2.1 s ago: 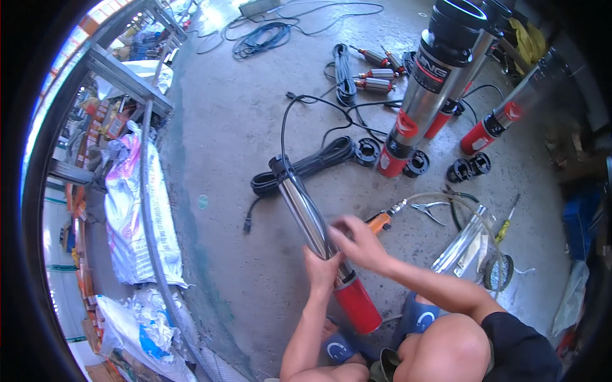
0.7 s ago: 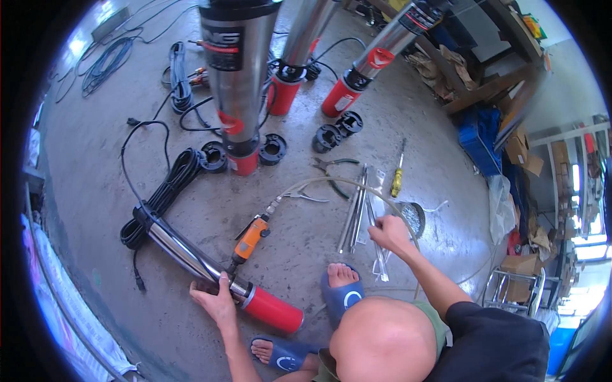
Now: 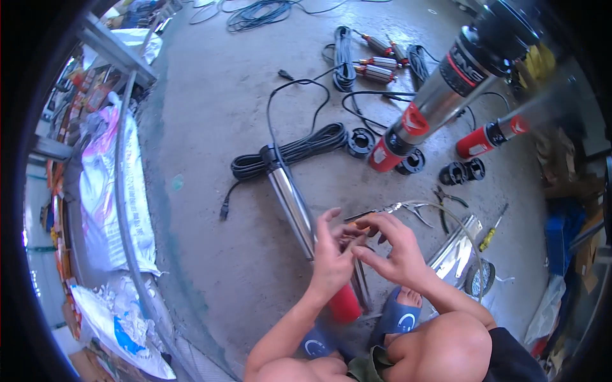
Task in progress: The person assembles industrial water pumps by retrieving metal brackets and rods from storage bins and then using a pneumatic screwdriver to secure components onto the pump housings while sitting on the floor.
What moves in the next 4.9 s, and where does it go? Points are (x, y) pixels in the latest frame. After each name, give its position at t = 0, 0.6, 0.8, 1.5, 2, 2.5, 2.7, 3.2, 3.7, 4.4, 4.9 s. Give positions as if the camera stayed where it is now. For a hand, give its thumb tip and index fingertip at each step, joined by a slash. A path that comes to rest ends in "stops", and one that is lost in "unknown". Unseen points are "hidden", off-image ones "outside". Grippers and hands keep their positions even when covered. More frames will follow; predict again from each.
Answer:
steel pump with red base: (306, 234) (306, 234) (306, 234) (306, 234) (298, 233) (291, 227) (290, 226) (296, 226) (304, 231) (302, 234) (306, 236)
long shiny metal guard strip: (360, 272) (370, 268) (374, 231) (302, 79) (267, 145) (272, 148) (302, 185) (298, 207) (302, 222) (299, 223) (303, 218)
left hand: (362, 240)/(342, 212) (366, 242)/(363, 240) (352, 198)/(349, 201) (266, 102)/(271, 112) (273, 139)/(276, 141) (267, 130)/(273, 136) (265, 132)/(271, 139) (268, 128)/(273, 136) (294, 184)/(283, 190) (283, 184)/(265, 183) (289, 183)/(267, 183)
right hand: (357, 250)/(364, 231) (360, 238)/(367, 234) (362, 222)/(371, 202) (289, 69)/(296, 73) (278, 175)/(292, 168) (284, 170)/(293, 164) (307, 198)/(312, 192) (299, 224)/(304, 202) (308, 233)/(314, 211) (481, 280)/(485, 280) (489, 280)/(493, 279)

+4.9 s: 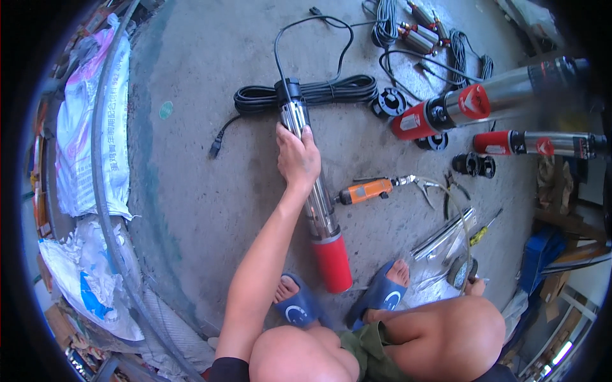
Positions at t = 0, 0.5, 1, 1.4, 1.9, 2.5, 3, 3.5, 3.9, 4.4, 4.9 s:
orange pneumatic screwdriver: (368, 190) (368, 190) (368, 190) (368, 190) (368, 190) (368, 190) (367, 190) (422, 189) (359, 58) (345, 67) (349, 68)
left hand: (305, 129)/(278, 124) (307, 127)/(279, 124) (307, 125)/(282, 122) (306, 126)/(278, 113) (310, 128)/(282, 110) (309, 126)/(282, 109) (305, 128)/(279, 109) (305, 126)/(278, 108) (309, 127)/(282, 110) stops
right hand: (467, 279)/(470, 278) (464, 275)/(466, 276) (472, 273)/(473, 270) (366, 139)/(364, 136) (294, 101)/(301, 97) (305, 105)/(315, 101) (359, 184)/(351, 203) (394, 178)/(423, 148) (321, 54)/(323, 29) (313, 67)/(315, 55) (317, 68)/(321, 55)

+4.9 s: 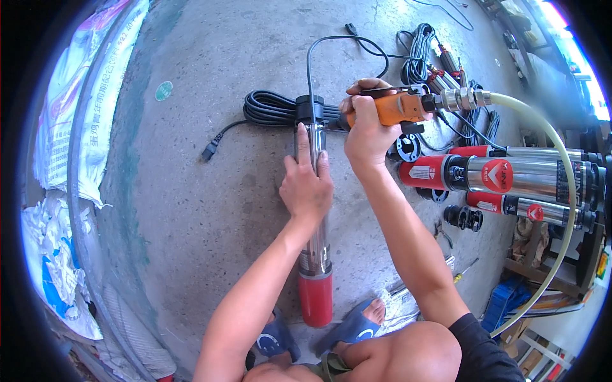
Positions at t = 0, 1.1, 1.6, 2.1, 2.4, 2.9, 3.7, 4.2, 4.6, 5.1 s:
orange pneumatic screwdriver: (392, 109) (391, 106) (389, 111) (392, 106) (373, 96) (362, 89) (359, 89) (445, 305) (445, 360) (465, 360)
left hand: (323, 157)/(297, 128) (322, 157)/(297, 128) (321, 158)/(296, 130) (322, 157)/(298, 125) (326, 157)/(303, 126) (330, 159)/(302, 127) (332, 155)/(296, 140) (401, 244)/(413, 230) (436, 317)/(435, 318) (441, 315)/(442, 315)
right hand: (357, 97)/(365, 85) (356, 96)/(361, 86) (353, 98)/(359, 91) (350, 92)/(355, 80) (336, 90)/(339, 77) (327, 89)/(330, 77) (324, 90)/(327, 82) (415, 298)/(424, 291) (428, 348)/(436, 340) (456, 349)/(462, 344)

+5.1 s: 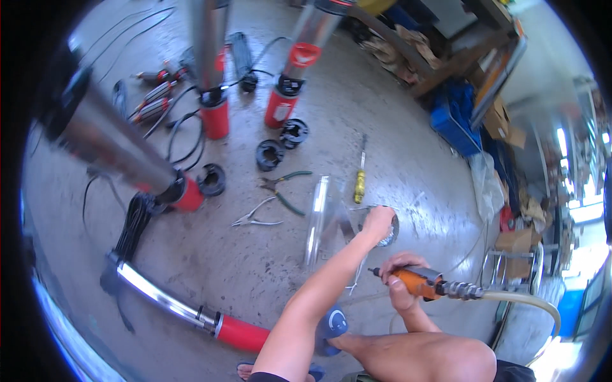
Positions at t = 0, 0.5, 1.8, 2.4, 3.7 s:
orange pneumatic screwdriver: (416, 282) (270, 325) (214, 332) (210, 321) (220, 284)
left hand: (388, 222)/(391, 220) (197, 290)/(205, 284) (207, 326)/(211, 327) (204, 326)/(202, 320) (200, 324)/(206, 324)
right hand: (392, 278)/(399, 263) (237, 324)/(220, 278) (201, 338)/(195, 330) (198, 323)/(192, 323) (204, 296)/(192, 280)

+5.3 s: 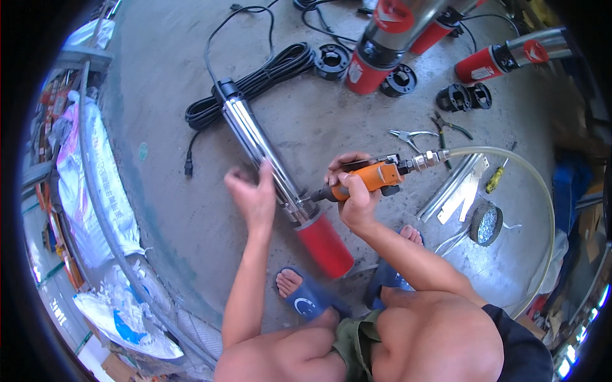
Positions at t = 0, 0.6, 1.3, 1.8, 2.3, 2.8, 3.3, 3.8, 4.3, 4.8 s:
steel pump with red base: (282, 181) (283, 184) (263, 184) (119, 211) (104, 224) (105, 225) (105, 225) (105, 225) (140, 115) (103, 143)
steel pump with red base: (392, 19) (392, 19) (392, 19) (392, 19) (392, 19) (392, 19) outside (321, 146) (434, 115) (400, 50)
orange pneumatic screwdriver: (369, 179) (354, 185) (462, 211) (495, 238) (490, 223) (492, 226) (495, 230) (499, 234) stops
long shiny metal guard strip: (270, 153) (270, 152) hidden hidden (124, 207) (134, 223) hidden hidden hidden hidden
left hand: (266, 162)/(242, 171) (292, 155)/(254, 154) (262, 170)/(250, 166) (134, 182)/(117, 191) (149, 193)/(111, 215) (292, 101)/(293, 68) (290, 58)/(284, 60) unknown
right hand: (343, 175)/(346, 159) (323, 186)/(327, 173) (451, 200)/(444, 187) (502, 230)/(490, 228) (497, 221)/(485, 224) (479, 176)/(484, 165) outside (327, 149)/(353, 63) (345, 141)/(372, 74) (324, 92)/(347, 54)

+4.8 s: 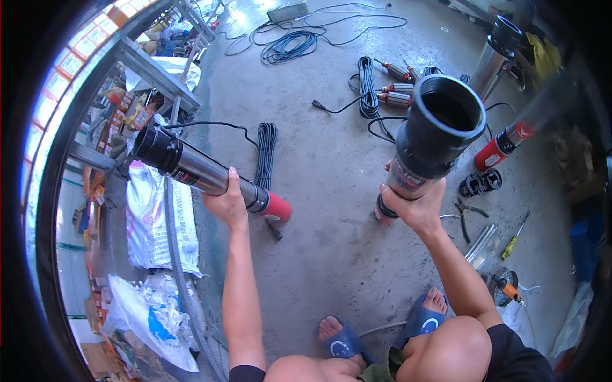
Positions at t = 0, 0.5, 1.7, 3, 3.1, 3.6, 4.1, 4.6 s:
steel pump with red base: (218, 180) (195, 183) (215, 182) stops
steel pump with red base: (419, 167) (348, 217) (327, 230) (335, 271) (340, 271) (324, 268) (328, 264) (323, 268)
coiled black power cable: (367, 87) (367, 87) (367, 87) (337, 174) (342, 176) (347, 165) (371, 189) (367, 202)
left hand: (232, 171)/(217, 173) (228, 181)/(220, 180) (224, 353)/(234, 355) outside/(277, 378) outside outside outside/(242, 375) outside/(234, 378)
right hand: (385, 188)/(396, 169) (356, 229)/(370, 188) (280, 138)/(265, 107) (345, 184)/(332, 175) (335, 179)/(336, 176) (350, 170)/(350, 163) (314, 80)/(314, 86) (374, 205)/(372, 191)

